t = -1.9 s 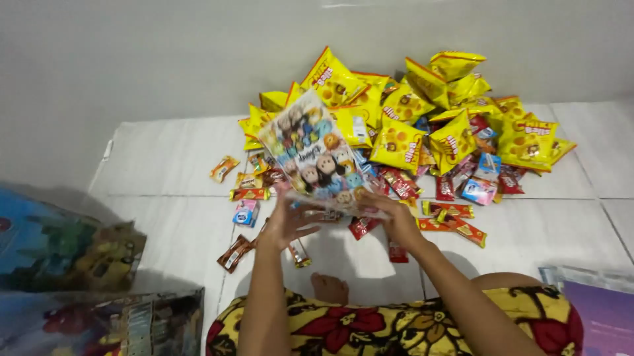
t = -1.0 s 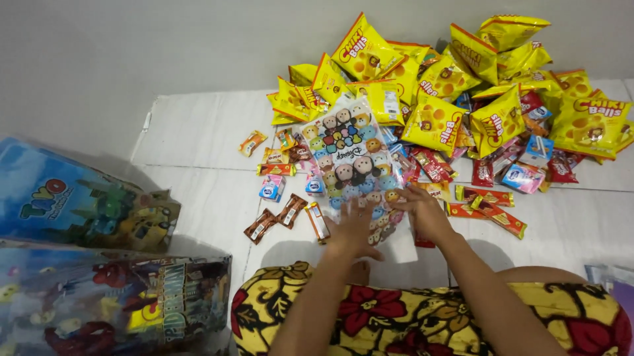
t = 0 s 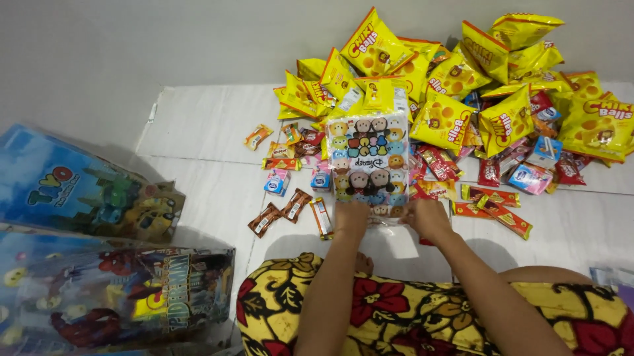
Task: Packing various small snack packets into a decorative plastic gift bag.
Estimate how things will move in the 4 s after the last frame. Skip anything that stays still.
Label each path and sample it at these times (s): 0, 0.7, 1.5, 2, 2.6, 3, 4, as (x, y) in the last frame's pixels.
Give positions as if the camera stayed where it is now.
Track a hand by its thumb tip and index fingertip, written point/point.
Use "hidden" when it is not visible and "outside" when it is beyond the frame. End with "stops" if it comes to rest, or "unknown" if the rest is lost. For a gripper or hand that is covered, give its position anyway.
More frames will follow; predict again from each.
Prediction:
small blue and brown milk carton: hidden hidden hidden hidden hidden (425, 161) (391, 203)
left hand: (354, 215)/(360, 222) (358, 220)/(358, 215) (353, 218)/(355, 220) (348, 218)/(362, 213) (355, 220)/(364, 200) (357, 218)/(369, 198) (360, 224)/(364, 221)
right hand: (400, 219)/(402, 219) (400, 231)/(405, 226) (413, 182)/(408, 192) (422, 189)/(416, 189) (414, 178)/(408, 152) (416, 178)/(432, 157) (399, 220)/(393, 191)

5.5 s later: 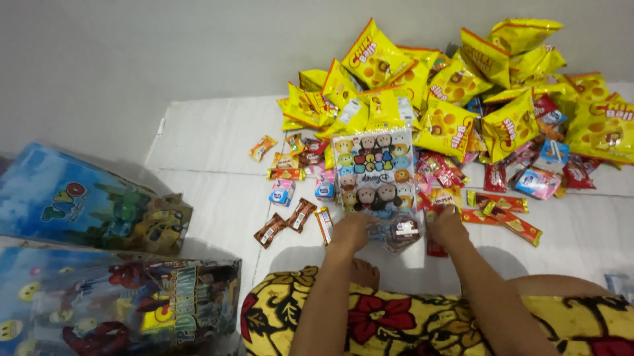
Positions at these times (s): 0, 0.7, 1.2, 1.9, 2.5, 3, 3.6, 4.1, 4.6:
long red snack packet: (435, 237) (417, 194) (394, 221) (383, 218) stops
small yellow-orange snack packet: (444, 198) (444, 198) (444, 198) (444, 198) (445, 207) (375, 215) hidden hidden hidden
orange wafer bar with gold ends: (479, 217) (479, 217) (479, 217) (479, 217) (479, 217) (479, 217) (479, 217) (474, 212) (391, 188)
left hand: (362, 236)/(375, 220) (361, 229)/(371, 211) (366, 228)/(372, 211) (367, 225)/(372, 211) (365, 222)/(369, 212) (363, 221)/(364, 211) (360, 216)/(362, 208) stops
right hand: (425, 224)/(446, 215) (413, 195)/(429, 202) (386, 225)/(396, 231) (439, 218)/(443, 184) (432, 213)/(455, 211) (373, 219)/(379, 218) (433, 189)/(452, 182) (440, 214)/(453, 206) (396, 197)/(399, 181)

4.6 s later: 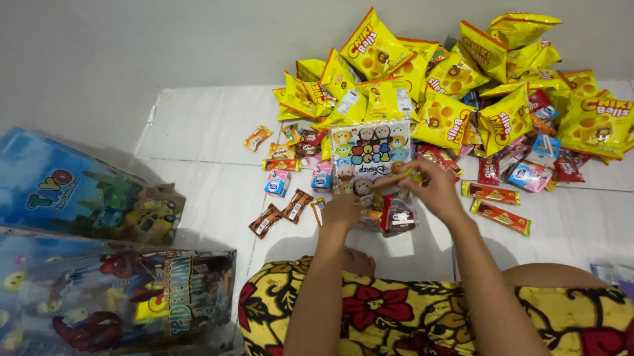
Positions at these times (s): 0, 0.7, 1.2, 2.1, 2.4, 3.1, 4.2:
orange wafer bar with gold ends: (394, 179) (371, 203) hidden hidden hidden hidden hidden
small pink candy packet: (429, 182) (429, 182) (429, 182) (421, 197) (403, 173) (378, 198) hidden
yellow Chiki Balls bag: (443, 122) (443, 122) (443, 122) (443, 122) (443, 122) (443, 122) (483, 92)
right hand: (398, 188)/(401, 173) (367, 209)/(362, 200) (434, 203)/(433, 182) (427, 202)/(429, 199) (393, 176)/(389, 168) (382, 201)/(377, 195) (461, 117)/(459, 103)

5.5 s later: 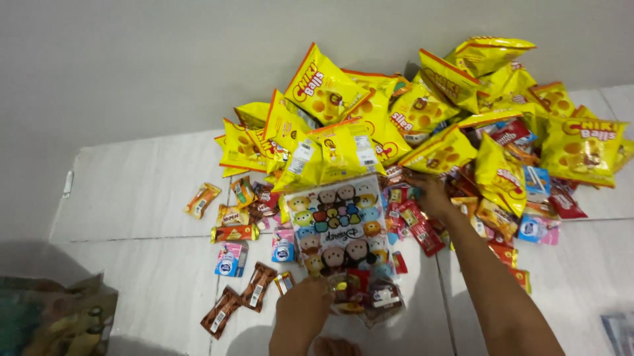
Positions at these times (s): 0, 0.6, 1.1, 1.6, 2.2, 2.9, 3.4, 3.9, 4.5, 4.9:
Disney Tsum Tsum plastic gift bag: (342, 238) (339, 235) (339, 236) (340, 235) (340, 239) (338, 245) (341, 244) (342, 241) (342, 241) (350, 253)
left hand: (330, 293)/(324, 294) (328, 293)/(321, 291) (327, 294)/(323, 284) (332, 292)/(326, 285) (322, 285)/(323, 294) (330, 295)/(329, 287) (320, 288)/(320, 284) (320, 304)/(324, 296) (302, 300)/(301, 289) (281, 299)/(286, 292)
right hand: (419, 196)/(402, 180) (402, 185)/(411, 181) (412, 192)/(414, 183) (400, 191)/(413, 173) (443, 204)/(442, 193) (385, 284)/(374, 272) (405, 292)/(401, 284) (404, 294)/(396, 286) (409, 277)/(405, 273) (424, 257)/(424, 251)

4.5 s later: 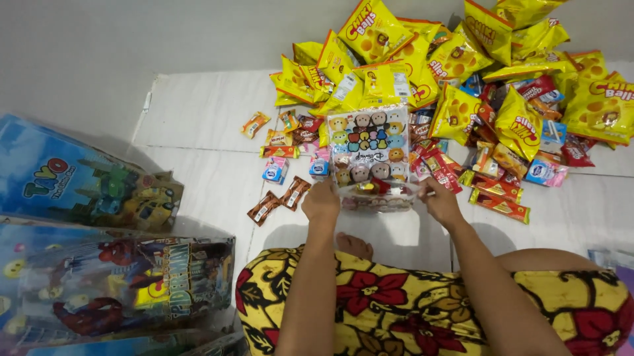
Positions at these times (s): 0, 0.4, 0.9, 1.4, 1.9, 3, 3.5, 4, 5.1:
Disney Tsum Tsum plastic gift bag: (371, 156) (380, 146) (390, 163) (395, 165) (393, 174) (373, 116) (364, 73) (344, 66) (300, 64)
left hand: (333, 195)/(332, 190) (325, 166)/(329, 162) (328, 142)/(328, 147) (321, 142)/(325, 147) (314, 147)/(320, 150) (358, 175)/(350, 166) (368, 176)/(344, 142) (378, 181)/(364, 145) (371, 174)/(358, 145)
right hand: (422, 195)/(420, 192) (438, 163)/(439, 158) (464, 145)/(466, 141) (481, 130)/(489, 126) (488, 132)/(500, 130) (389, 193)/(390, 179) (404, 171)/(409, 152) (402, 179)/(405, 149) (393, 179)/(392, 140)

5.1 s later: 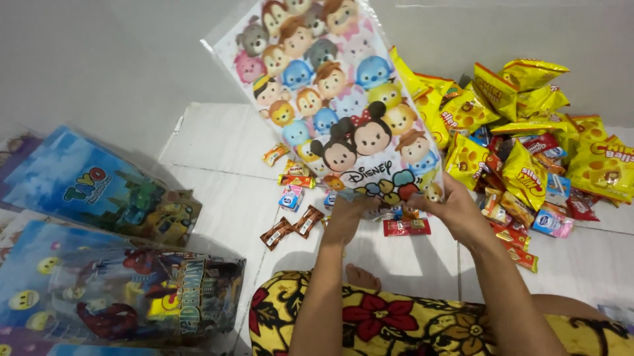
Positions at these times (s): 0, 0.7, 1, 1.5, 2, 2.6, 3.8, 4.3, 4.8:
Disney Tsum Tsum plastic gift bag: (332, 104) (321, 92) (380, 98) (376, 103) (381, 102) (378, 108) (404, 117) (406, 129) (412, 142)
left hand: (386, 203)/(376, 177) (370, 189)/(362, 171) (388, 194)/(374, 179) (393, 197)/(382, 177) (390, 197)/(380, 172) (379, 187)/(366, 176) (387, 193)/(382, 181) (391, 188)/(385, 206) (399, 223)/(388, 203)
right hand: (408, 209)/(408, 174) (439, 167)/(426, 163) (432, 178)/(440, 202) (435, 178)/(445, 196) (430, 184)/(428, 167) (427, 218)/(426, 201) (437, 199)/(439, 200) (444, 193)/(446, 201) (422, 229)/(425, 209)

